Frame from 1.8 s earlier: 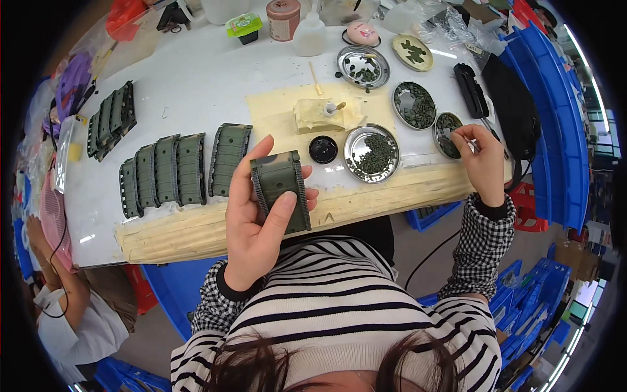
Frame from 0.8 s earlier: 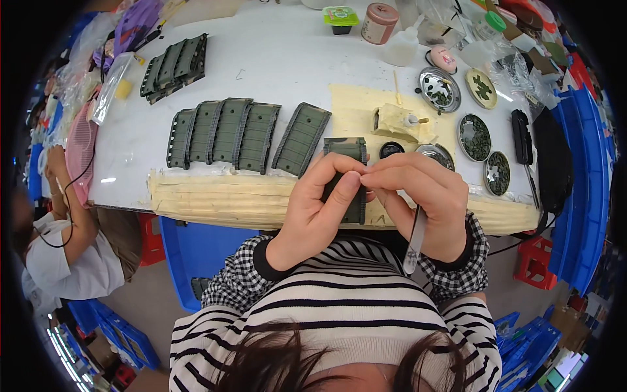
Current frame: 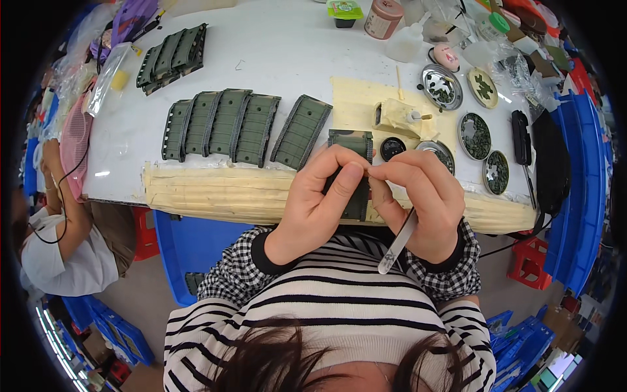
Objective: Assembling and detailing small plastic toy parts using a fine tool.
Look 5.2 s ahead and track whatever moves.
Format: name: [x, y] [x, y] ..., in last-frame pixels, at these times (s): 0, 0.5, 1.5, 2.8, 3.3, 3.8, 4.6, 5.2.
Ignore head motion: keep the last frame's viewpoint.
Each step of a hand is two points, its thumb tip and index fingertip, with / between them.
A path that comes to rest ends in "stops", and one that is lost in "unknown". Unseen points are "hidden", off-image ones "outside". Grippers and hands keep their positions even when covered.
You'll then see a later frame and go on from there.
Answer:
metal tweezers: [401, 238] [394, 229] [398, 245] [474, 191] [470, 193] [438, 149] [461, 201] [463, 149]
green toy tank hull: [350, 173] [356, 183] [364, 182] [351, 200] [350, 200] [350, 180] [347, 182] [342, 177]
glue applicator needle: [425, 118] [425, 118] [425, 118] [429, 147] [424, 147] [423, 113] [417, 151] [437, 110]
left hand: [351, 168]/[363, 167] [362, 192]/[358, 126] [364, 194]/[364, 125] [342, 163]/[382, 155] [342, 163]/[380, 155] [329, 149]/[352, 123] [369, 196]/[345, 121] [360, 189]/[334, 121]
right hand: [377, 181]/[384, 165] [381, 173]/[384, 156] [374, 184]/[376, 160] [436, 148]/[430, 137] [433, 149]/[427, 138] [432, 114]/[437, 109] [422, 153]/[417, 141] [443, 110]/[447, 108]

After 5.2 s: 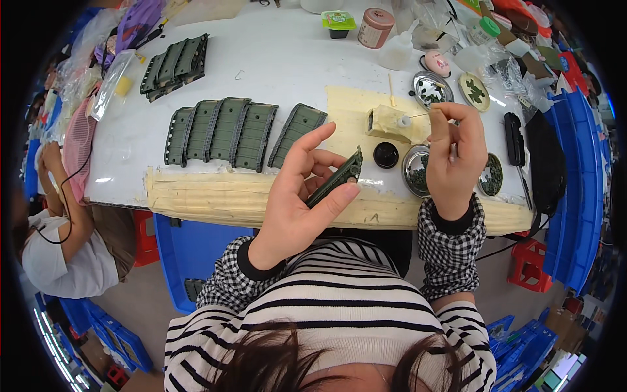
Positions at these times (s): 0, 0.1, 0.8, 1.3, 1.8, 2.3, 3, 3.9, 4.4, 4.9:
metal tweezers: [454, 151] [431, 150] [424, 226] [423, 228] [428, 227] [428, 230] [437, 235] [418, 238] [418, 248] [414, 242]
green toy tank hull: [336, 180] [335, 178] [348, 181] [353, 184] [347, 191] [345, 192] [332, 193] [157, 135] [150, 139] [129, 229]
green toy tank hull: [178, 137] [178, 137] [178, 137] [178, 137] [178, 137] [178, 137] [178, 137] [178, 137] [168, 136] [142, 225]
glue applicator needle: [427, 114] [416, 115] [413, 116] [413, 116] [413, 116] [413, 116] [413, 116] [413, 116] [413, 116] hidden
left hand: [354, 191]/[329, 127] [353, 189]/[328, 125] [320, 171]/[355, 152] [325, 180]/[359, 160] [315, 159]/[368, 163] [315, 164]/[366, 167] [312, 188]/[347, 165] [168, 120]/[145, 115] [170, 142]/[151, 119] [153, 224]/[108, 202]
right hand: [433, 114]/[437, 112] [423, 116]/[429, 109] [390, 179]/[392, 151] [385, 181]/[387, 152] [385, 189]/[383, 163] [384, 193]/[383, 166] [400, 194]/[404, 170] [384, 205]/[378, 184] [386, 214]/[379, 195] [386, 219]/[374, 207]

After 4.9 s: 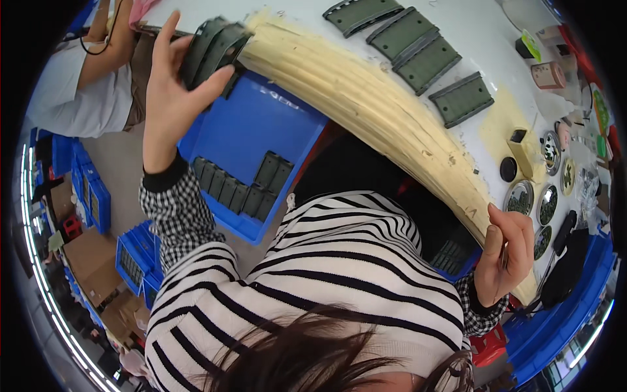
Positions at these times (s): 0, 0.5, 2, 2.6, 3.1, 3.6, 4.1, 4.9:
metal tweezers: [505, 255] [486, 256] [479, 267] [480, 274] [468, 276] [464, 268] stops
green toy tank hull: [201, 51] [238, 153] hidden [242, 158] [242, 158] [242, 158] hidden hidden
green toy tank hull: [222, 56] [247, 156] hidden [256, 164] [256, 164] [256, 164] hidden hidden
bunch of green toy tank hulls: [402, 37] [402, 37] [399, 21] [188, 75] [212, 139] [216, 145] stops
green toy tank hull: [231, 84] [231, 84] [231, 84] [231, 84] [231, 84] [231, 84] [214, 85] outside
left hand: [231, 67]/[186, 15] [254, 162]/[231, 139] [400, 61]/[391, 14] [210, 92]/[189, 62] [228, 147]/[216, 133] [224, 121]/[214, 110] [223, 88]/[203, 81] outside
right hand: [490, 221]/[494, 204] [469, 217]/[472, 201] [464, 225]/[472, 210] [462, 230]/[469, 212] [449, 230]/[453, 211] [444, 224]/[446, 205] [454, 228]/[462, 211] [448, 230]/[455, 214]

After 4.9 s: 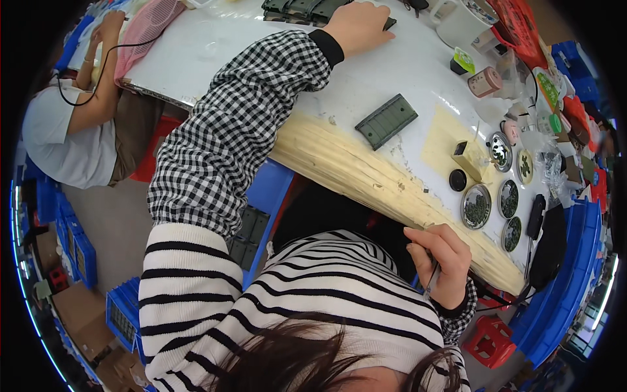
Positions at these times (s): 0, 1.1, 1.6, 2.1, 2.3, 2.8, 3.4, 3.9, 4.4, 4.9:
metal tweezers: [433, 277] [428, 269] [427, 274] [410, 277] [402, 275] [405, 275] [405, 273] [420, 282] [425, 283] [413, 289]
green toy tank hull: [386, 122] [386, 122] [187, 161] [200, 162] [198, 167] stops
green toy tank hull: [380, 20] [405, 38] stops
bunch of green toy tank hulls: hidden hidden hidden [224, 124] [224, 124] [199, 135] [160, 156] [385, 21] [361, 27] [374, 23]
left hand: [378, 32]/[376, 19] [417, 99]/[428, 66] [182, 182]/[186, 125] [203, 170]/[194, 158] [230, 138]/[218, 124] [233, 124]/[226, 113] [150, 167]/[146, 163] [401, 21]/outside [392, 30]/[370, 4] [262, 143]/[251, 132]
right hand: [410, 246]/[412, 231] [404, 241]/[405, 223] [403, 245]/[401, 228] [388, 248]/[384, 233] [381, 246]/[377, 230] [384, 247]/[382, 231] [380, 245]/[381, 227] [397, 255]/[399, 240] [403, 255]/[405, 239] [392, 257]/[391, 243]

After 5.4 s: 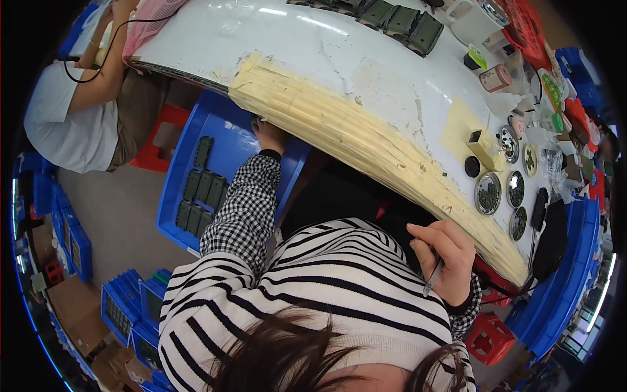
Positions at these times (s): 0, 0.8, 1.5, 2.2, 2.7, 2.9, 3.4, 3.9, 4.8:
metal tweezers: [434, 273] [434, 266] [431, 258] [426, 254] [445, 257] [445, 254] [449, 253] [467, 261] [504, 213]
green toy tank hull: hidden hidden hidden [158, 138] outside outside [397, 15] [457, 26] [429, 126]
left hand: [290, 126]/[279, 111] [266, 124]/[260, 114] [257, 131]/[242, 119] [144, 140]/[157, 122] [421, 22]/outside [414, 22]/outside [439, 41]/[430, 15] [456, 39]/[442, 32] [433, 110]/[435, 105]
right hand: [415, 243]/[415, 228] [411, 238]/[413, 222] [408, 231]/[409, 215] [402, 228]/[401, 210] [426, 231]/[426, 218] [427, 229]/[428, 214] [429, 228]/[433, 212] [446, 237]/[447, 216] [490, 195]/[487, 190]

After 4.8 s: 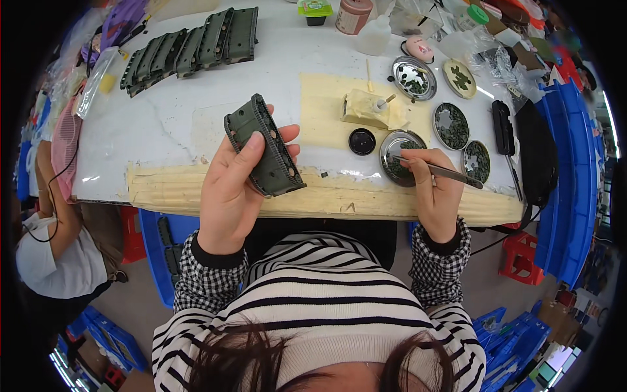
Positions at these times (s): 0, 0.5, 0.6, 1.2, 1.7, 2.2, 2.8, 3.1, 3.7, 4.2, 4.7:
metal tweezers: [441, 171] [438, 171] [448, 178] [398, 183] [398, 194] [393, 194] [425, 171] [418, 161] [422, 166] [402, 195] [401, 193]
green toy tank hull: [265, 147] [281, 161] [288, 167] [328, 194] [321, 183] [321, 182] [314, 171] [289, 162] [283, 163] [292, 160] [292, 160]
left hand: [250, 134]/[268, 114] [274, 147]/[277, 115] [283, 151]/[292, 122] [309, 156]/[323, 187] [306, 151]/[326, 173] [305, 149]/[329, 168] [312, 158]/[308, 116] [298, 164]/[299, 126] [282, 154]/[291, 130] [290, 153]/[298, 131] [290, 152]/[300, 132]
right hand: [410, 160]/[407, 154] [407, 159]/[406, 153] [415, 161]/[409, 155] [358, 184]/[344, 173] [352, 188]/[343, 169] [347, 187]/[338, 169] [399, 157]/[378, 150] [387, 148]/[379, 142] [396, 149]/[381, 146] [370, 185]/[353, 174] [366, 184]/[351, 173]

